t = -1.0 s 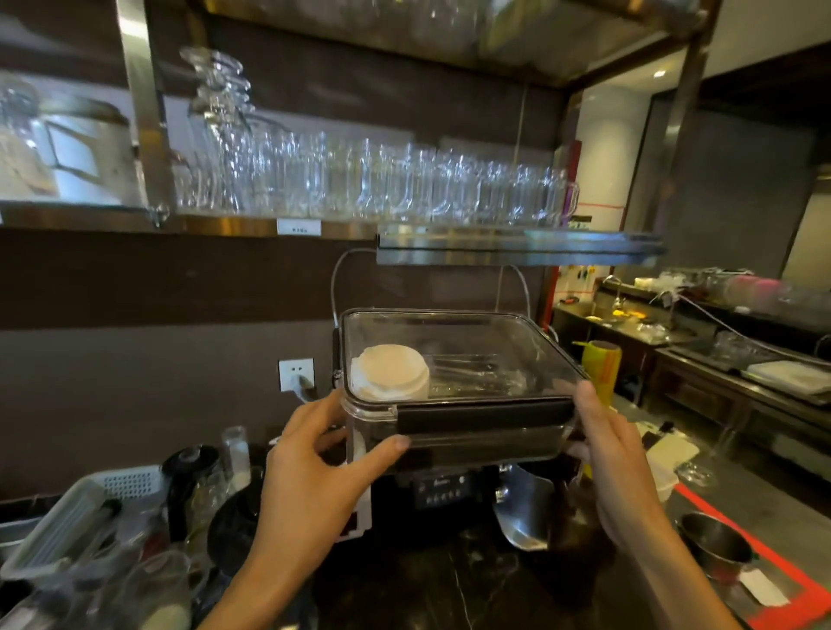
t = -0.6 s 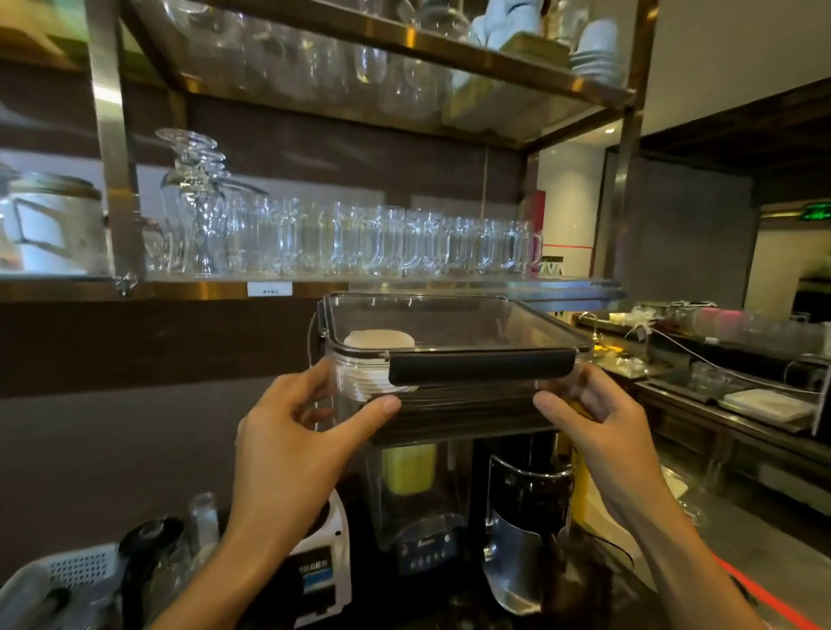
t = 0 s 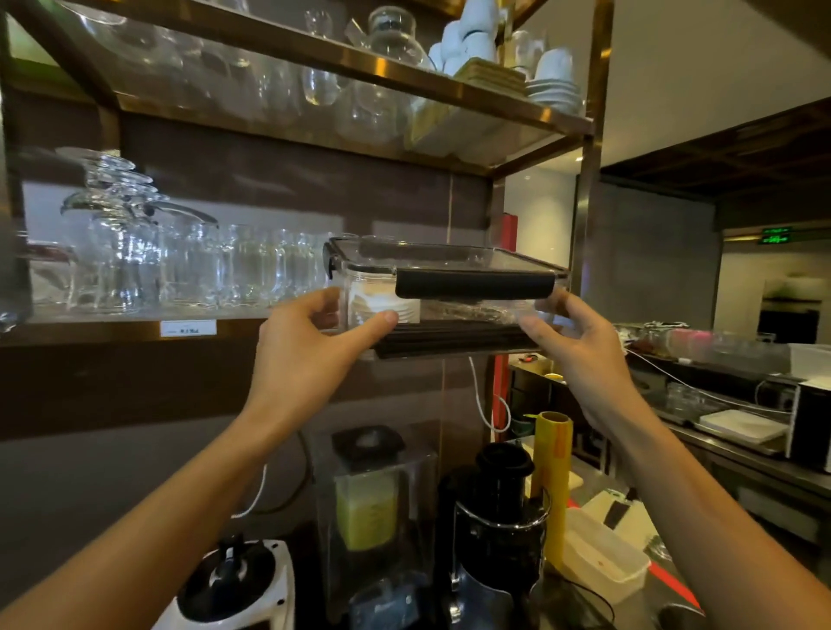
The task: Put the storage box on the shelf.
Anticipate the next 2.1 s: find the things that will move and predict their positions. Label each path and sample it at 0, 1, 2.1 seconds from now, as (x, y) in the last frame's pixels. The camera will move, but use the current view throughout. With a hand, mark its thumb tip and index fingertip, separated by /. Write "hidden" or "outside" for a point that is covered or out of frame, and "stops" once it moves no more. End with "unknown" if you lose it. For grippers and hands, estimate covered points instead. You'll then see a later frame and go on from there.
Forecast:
clear plastic storage box with black latches: (445, 297) (495, 275) (496, 282)
left hand: (392, 311)/(371, 289) (458, 274)/(432, 270) (476, 302)/(440, 271)
right hand: (524, 316)/(526, 300) (549, 279)/(548, 266) (543, 295)/(543, 284)

